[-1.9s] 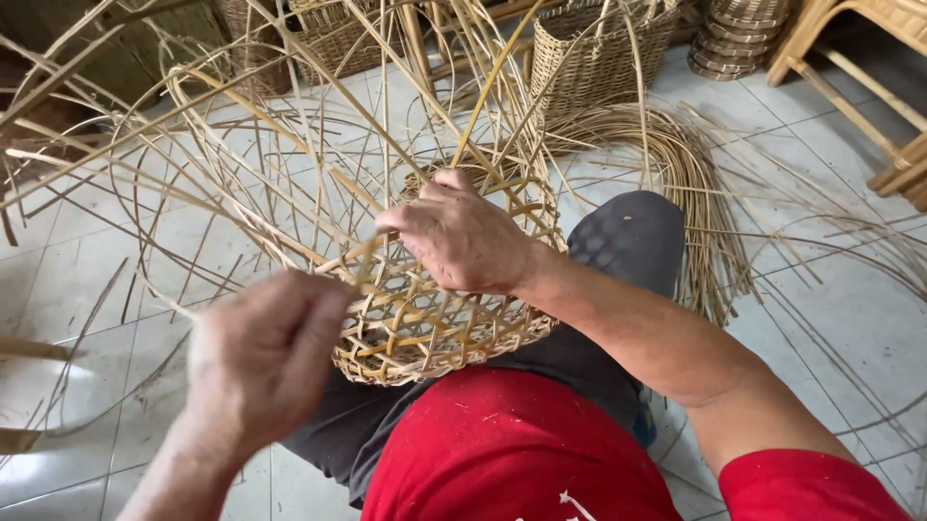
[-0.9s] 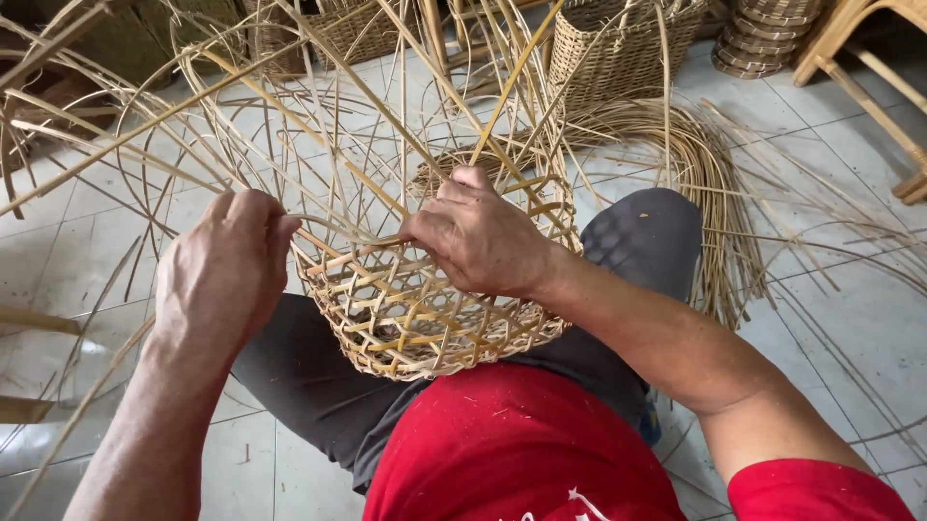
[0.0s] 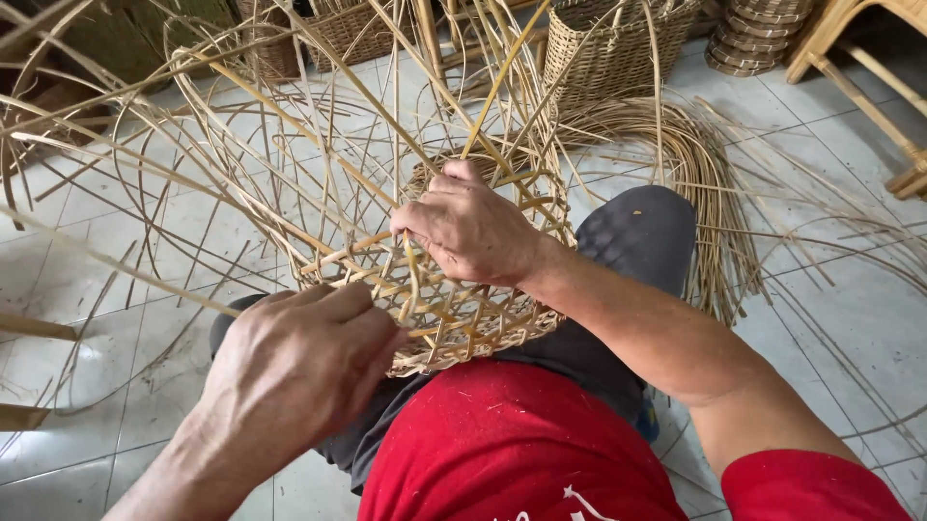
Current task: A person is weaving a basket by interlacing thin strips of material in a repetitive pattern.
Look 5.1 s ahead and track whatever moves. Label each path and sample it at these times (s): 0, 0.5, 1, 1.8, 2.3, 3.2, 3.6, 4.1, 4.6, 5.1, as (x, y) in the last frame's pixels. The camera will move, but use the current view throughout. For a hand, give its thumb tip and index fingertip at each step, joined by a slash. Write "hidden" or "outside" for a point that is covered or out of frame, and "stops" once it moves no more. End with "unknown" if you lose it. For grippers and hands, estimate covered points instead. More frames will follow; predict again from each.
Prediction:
long thin rattan strip: (232, 311) (157, 320) (249, 156) (160, 324) (173, 302) (158, 306) (243, 255) (144, 353) (152, 313) (156, 354)
left hand: (404, 331)/(368, 349) (307, 264)/(276, 263) (315, 162)/(290, 194) (317, 260)/(287, 274) (356, 289)/(332, 307) (304, 248)/(277, 257) (317, 261)/(275, 251) (338, 291)/(294, 316) (302, 247)/(274, 256) (323, 273)/(286, 303)
right hand: (417, 226)/(397, 230) (410, 231)/(401, 234) (404, 243)/(393, 225) (419, 237)/(397, 235) (417, 243)/(394, 237) (403, 242)/(400, 236) (421, 234)/(401, 236) (408, 236)/(402, 238) (421, 242)/(377, 178) (403, 254)/(381, 232)

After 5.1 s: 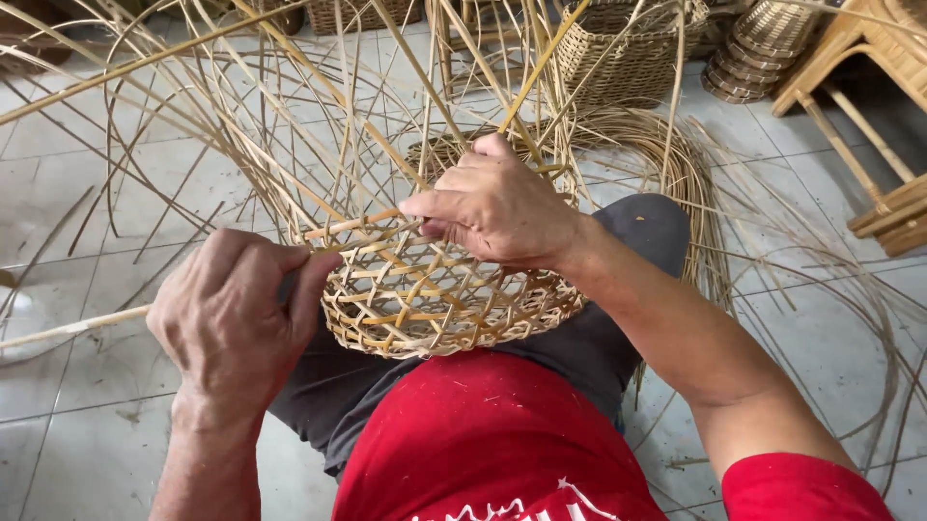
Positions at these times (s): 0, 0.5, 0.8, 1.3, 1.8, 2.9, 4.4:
long thin rattan strip: (152, 310) (247, 320) (241, 314) (122, 257) (123, 227) (151, 251) (160, 299)
left hand: (340, 242)/(297, 269) (434, 283)/(390, 286) (406, 302)/(385, 305) (322, 223)/(285, 233) (321, 168)/(278, 177) (327, 207)/(285, 218) (327, 236)/(303, 246)
right hand: (425, 232)/(401, 207) (410, 212)/(425, 200) (410, 208)/(421, 198) (418, 232)/(426, 206) (434, 206)/(405, 183) (439, 217)/(411, 199) (423, 229)/(422, 201)

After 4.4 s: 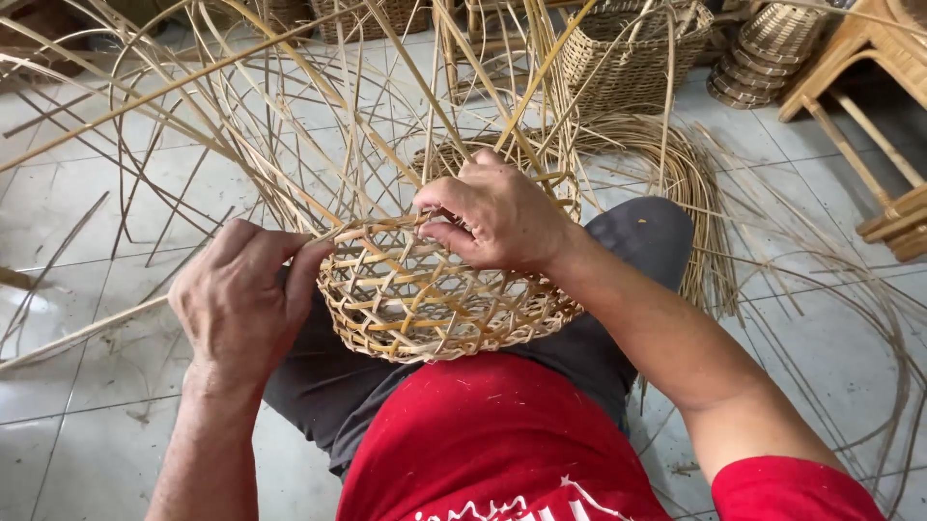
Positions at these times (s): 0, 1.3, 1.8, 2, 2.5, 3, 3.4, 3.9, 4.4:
long thin rattan strip: (167, 298) (105, 273) (89, 259) (130, 267) (112, 298) (212, 187) (312, 326) stops
left hand: (328, 238)/(305, 248) (310, 236)/(282, 236) (315, 196)/(259, 233) (321, 225)/(287, 233) (319, 233)/(280, 242) (360, 212)/(354, 226) (364, 139)/(351, 102) (429, 99)/(425, 104) (280, 261)/(261, 276)
right hand: (423, 232)/(421, 204) (403, 232)/(402, 198) (399, 224)/(411, 202) (400, 225)/(410, 206) (404, 225)/(413, 207) (408, 211)/(412, 205) (406, 205)/(413, 207) (412, 206)/(425, 211) (402, 210)/(421, 204)

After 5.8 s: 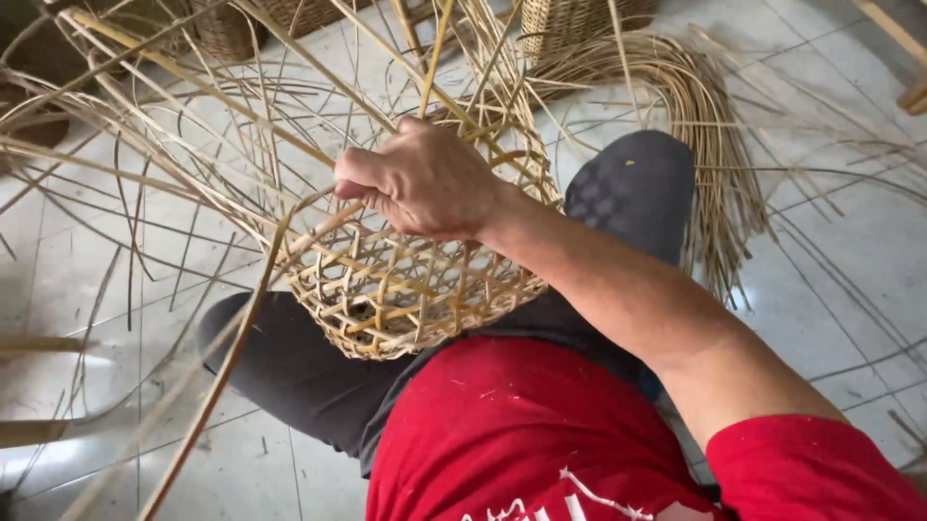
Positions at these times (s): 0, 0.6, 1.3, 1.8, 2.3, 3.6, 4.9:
open-weave rattan basket: (416, 260) (408, 257) (417, 256) (417, 252) (409, 254) (399, 280) (398, 277)
left hand: outside/(228, 503) (239, 429)/(188, 379) (265, 213)/(277, 201) unknown
right hand: (340, 191)/(354, 193) (340, 170)/(349, 172) (329, 170)/(351, 179) (325, 193)/(359, 201) (349, 221)/(384, 204) (323, 200)/(294, 154) (301, 167)/(331, 179)

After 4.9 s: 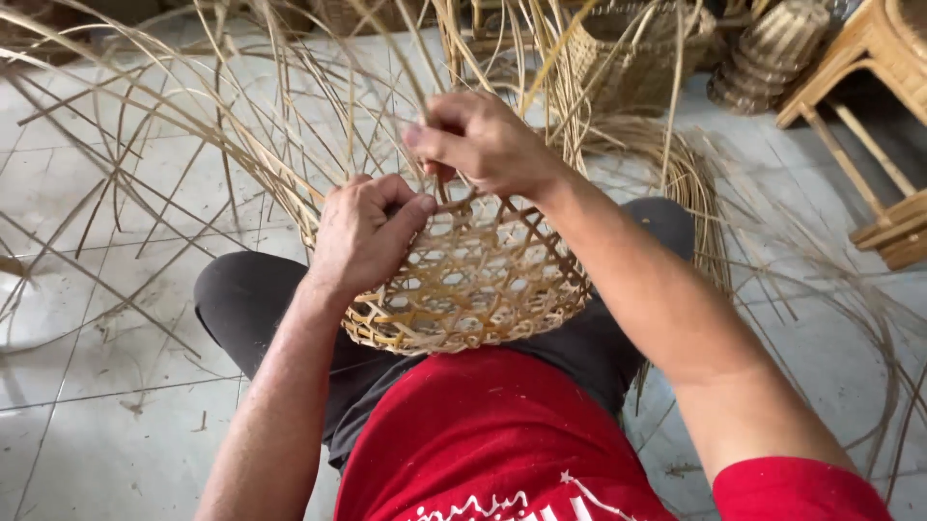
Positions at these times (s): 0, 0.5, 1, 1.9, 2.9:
left hand: (431, 201)/(417, 223) (433, 188)/(418, 212) (440, 193)/(420, 205) (425, 204)/(419, 213) (446, 220)/(442, 224)
right hand: (417, 141)/(436, 159) outside/(775, 4) unknown

